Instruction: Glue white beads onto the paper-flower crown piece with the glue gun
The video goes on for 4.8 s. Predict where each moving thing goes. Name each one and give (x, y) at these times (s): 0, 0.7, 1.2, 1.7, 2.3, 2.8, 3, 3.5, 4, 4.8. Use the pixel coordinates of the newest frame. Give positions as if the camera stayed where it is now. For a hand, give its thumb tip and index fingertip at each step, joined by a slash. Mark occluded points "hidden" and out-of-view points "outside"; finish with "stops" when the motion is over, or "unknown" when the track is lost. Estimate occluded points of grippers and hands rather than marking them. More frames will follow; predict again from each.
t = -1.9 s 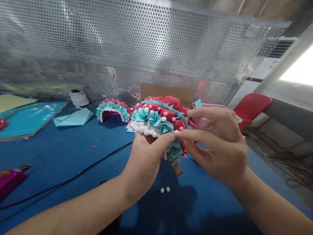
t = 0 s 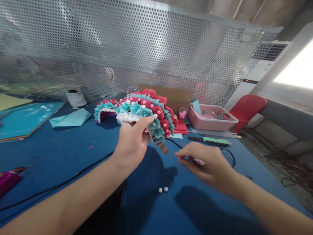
red and teal paper-flower crown piece: (148, 114) (149, 116) (161, 122) (158, 122) (164, 125) (163, 125) (162, 124) (152, 117) (152, 118) (150, 116)
pink hot glue gun: (200, 161) (200, 161) (208, 163) (254, 120) (222, 121) (218, 120) (216, 120) (213, 118) (214, 120) (220, 121)
small pink bead: (179, 158) (177, 171) stops
left hand: (156, 114)/(149, 114) (157, 119)/(151, 117) (159, 117)/(158, 119) (160, 116)/(157, 118) (169, 124)/(162, 121) (170, 126)/(164, 122) (171, 124)/(170, 120) (164, 120)/(160, 119) (163, 121)/(155, 124) (163, 119)/(148, 121)
right hand: (182, 159)/(177, 159) (204, 155)/(195, 153) (212, 158)/(204, 156) (232, 127)/(231, 126) (215, 132)/(224, 134) unknown

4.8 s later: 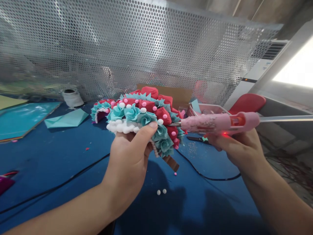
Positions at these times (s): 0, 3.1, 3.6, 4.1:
red and teal paper-flower crown piece: (145, 117) (147, 114) (130, 103) (143, 113)
pink hot glue gun: (220, 123) hidden (218, 150) (206, 161)
left hand: (159, 120)/(143, 122) (164, 126)/(154, 118) (146, 108)/(132, 105) (149, 112)/(139, 112)

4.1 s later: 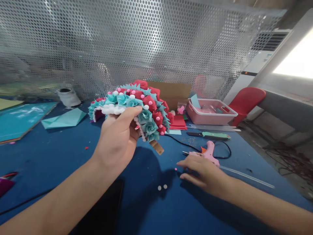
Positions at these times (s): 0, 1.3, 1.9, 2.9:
red and teal paper-flower crown piece: (139, 108) (151, 119) (150, 119) (148, 118)
small pink bead: (176, 169) (172, 122) (170, 122) (168, 123)
left hand: (145, 107)/(135, 107) (157, 116)/(150, 118) (157, 115)/(151, 117) (154, 114)/(149, 115)
right hand: (183, 174)/(178, 166) (177, 122)/(173, 123) (177, 124)/(168, 123) (179, 130)/(170, 130)

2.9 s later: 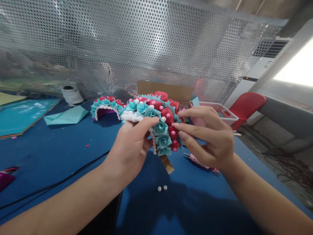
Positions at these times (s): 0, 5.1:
left hand: (160, 115)/(154, 116) (177, 127)/(176, 124)

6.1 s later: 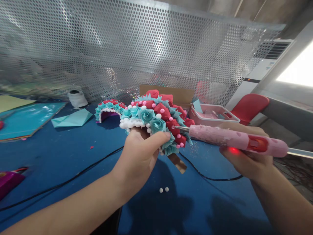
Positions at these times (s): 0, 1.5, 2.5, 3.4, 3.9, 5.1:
red and teal paper-flower crown piece: (156, 120) (146, 113) (142, 109) (142, 111) (141, 110) (149, 112)
pink hot glue gun: (236, 140) (231, 152) (231, 165) (229, 166) (233, 164) hidden
left hand: (172, 129)/(172, 129) (169, 125)/(166, 124) (169, 125)/(165, 121) (170, 127)/(164, 121) (169, 126)/(161, 123) (171, 126)/(169, 120)
right hand: (221, 144)/(218, 144) (213, 151)/(216, 157) (214, 155)/(211, 152) (214, 155)/(212, 152) (217, 155)/(214, 154) unknown

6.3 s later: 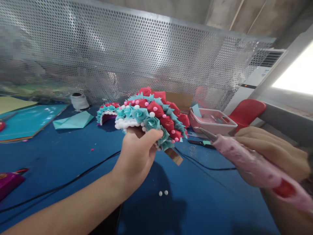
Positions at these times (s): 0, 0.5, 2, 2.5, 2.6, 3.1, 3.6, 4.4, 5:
red and teal paper-flower crown piece: (152, 117) (152, 120) (158, 127) (158, 127) (158, 126) (156, 125) (163, 128) (164, 126) (167, 127)
pink hot glue gun: (259, 170) (203, 161) stops
left hand: (166, 127)/(153, 126) (162, 126)/(150, 126) (174, 138)/(172, 133) (175, 139)/(176, 134) (175, 139)/(175, 134) (176, 142)/(174, 139) (184, 142)/(183, 122) (173, 133)/(170, 122) (173, 134)/(172, 126)
right hand: (238, 147)/(224, 142) (213, 154)/(202, 152) (189, 136)/(184, 137) (185, 137)/(177, 139) (184, 138)/(177, 138) (182, 138)/(184, 135) (191, 133)/(190, 116) (210, 131)/(207, 128) (215, 160)/(202, 155)

